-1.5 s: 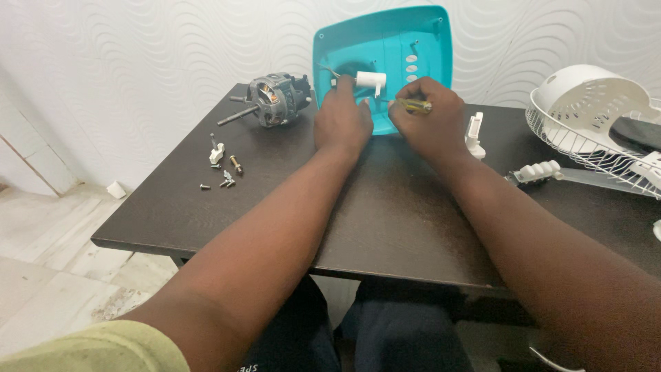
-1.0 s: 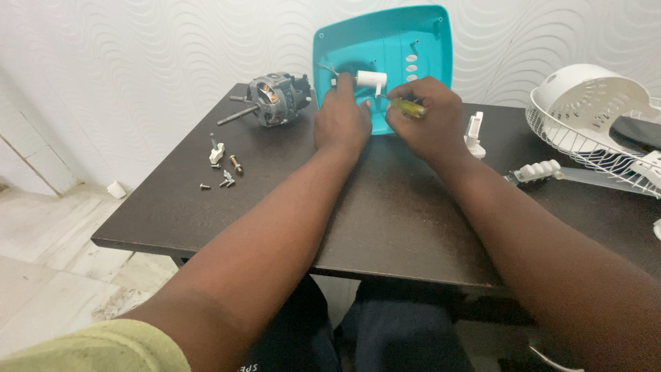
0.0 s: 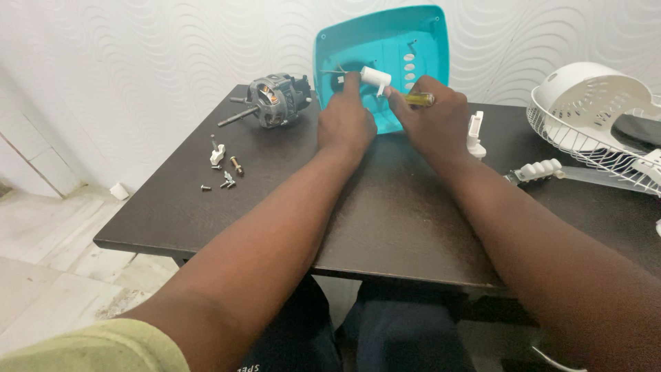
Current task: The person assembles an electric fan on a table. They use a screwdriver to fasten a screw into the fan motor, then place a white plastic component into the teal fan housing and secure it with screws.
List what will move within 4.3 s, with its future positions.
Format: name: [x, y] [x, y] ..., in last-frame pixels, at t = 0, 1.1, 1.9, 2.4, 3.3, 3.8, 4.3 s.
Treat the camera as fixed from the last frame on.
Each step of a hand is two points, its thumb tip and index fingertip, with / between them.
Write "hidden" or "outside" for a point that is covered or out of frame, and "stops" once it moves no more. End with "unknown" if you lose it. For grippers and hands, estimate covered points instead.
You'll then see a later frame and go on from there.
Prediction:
left hand: [362, 111]/[355, 79] [363, 109]/[355, 83] [383, 127]/[369, 121] [383, 126]/[369, 90] [382, 127]/[374, 91] [383, 127]/[375, 91] [384, 126]/[371, 102]
right hand: [388, 93]/[414, 107] [390, 94]/[396, 90] [394, 101]/[392, 89] [392, 96]/[408, 91] [392, 91]/[406, 95] [393, 85]/[413, 108] [388, 99]/[397, 87]

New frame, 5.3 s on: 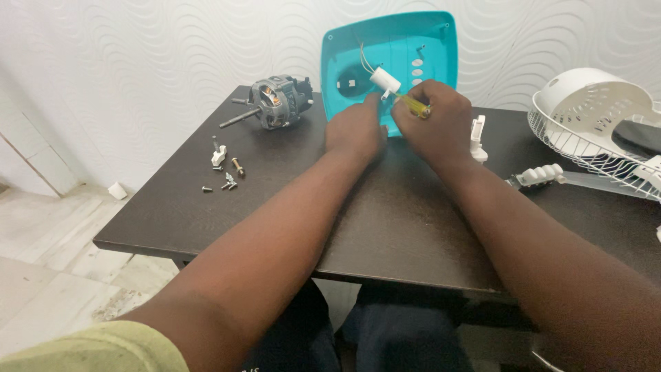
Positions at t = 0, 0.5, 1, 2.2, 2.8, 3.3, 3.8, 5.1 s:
left hand: [385, 129]/[374, 102] [384, 128]/[375, 103] [385, 130]/[375, 101] [386, 131]/[376, 100] [387, 130]/[376, 102] [387, 129]/[376, 101] [388, 131]/[378, 101] [384, 127]/[355, 74]
right hand: [403, 102]/[410, 105] [397, 104]/[405, 107] [399, 85]/[412, 106] [388, 94]/[403, 92] [401, 93]/[412, 115] [394, 100]/[402, 98] [401, 87]/[421, 108] [388, 97]/[406, 95]

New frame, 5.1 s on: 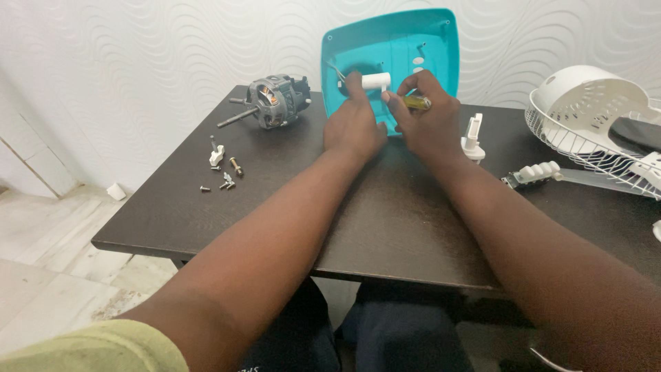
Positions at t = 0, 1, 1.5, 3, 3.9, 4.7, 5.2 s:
left hand: [382, 127]/[352, 75] [382, 128]/[367, 73] [380, 130]/[368, 74] [378, 130]/[370, 74] [380, 131]/[364, 76] stops
right hand: [385, 97]/[403, 96] [383, 99]/[400, 95] [388, 94]/[403, 100] [386, 95]/[407, 104] [391, 104]/[392, 91] [388, 93]/[397, 98] [400, 83]/[396, 88]

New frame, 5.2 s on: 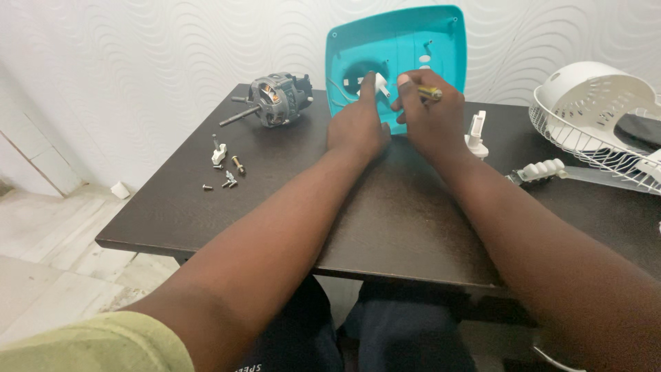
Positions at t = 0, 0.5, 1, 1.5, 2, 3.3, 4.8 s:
teal plastic fan housing: [396, 65] [394, 65] [394, 65] [396, 65] [395, 66] [395, 66] [383, 75]
white cylindrical capacitor with wires: [379, 83] [380, 79] [379, 79] [374, 84] [376, 82] [375, 83] [361, 87]
yellow-handled screwdriver: [424, 91] [417, 92] [415, 92] [413, 92] [411, 92] [412, 85] [431, 103]
left hand: [385, 129]/[365, 73] [384, 127]/[365, 70] [385, 126]/[364, 71] [386, 126]/[379, 117] [392, 131]/[385, 129] [393, 134]/[385, 130] [383, 132]/[369, 130]
right hand: [402, 79]/[398, 84] [406, 94]/[410, 86] [402, 92]/[411, 89] [401, 92]/[409, 88] [398, 93]/[408, 89] [397, 88]/[407, 82] [412, 93]/[418, 93]

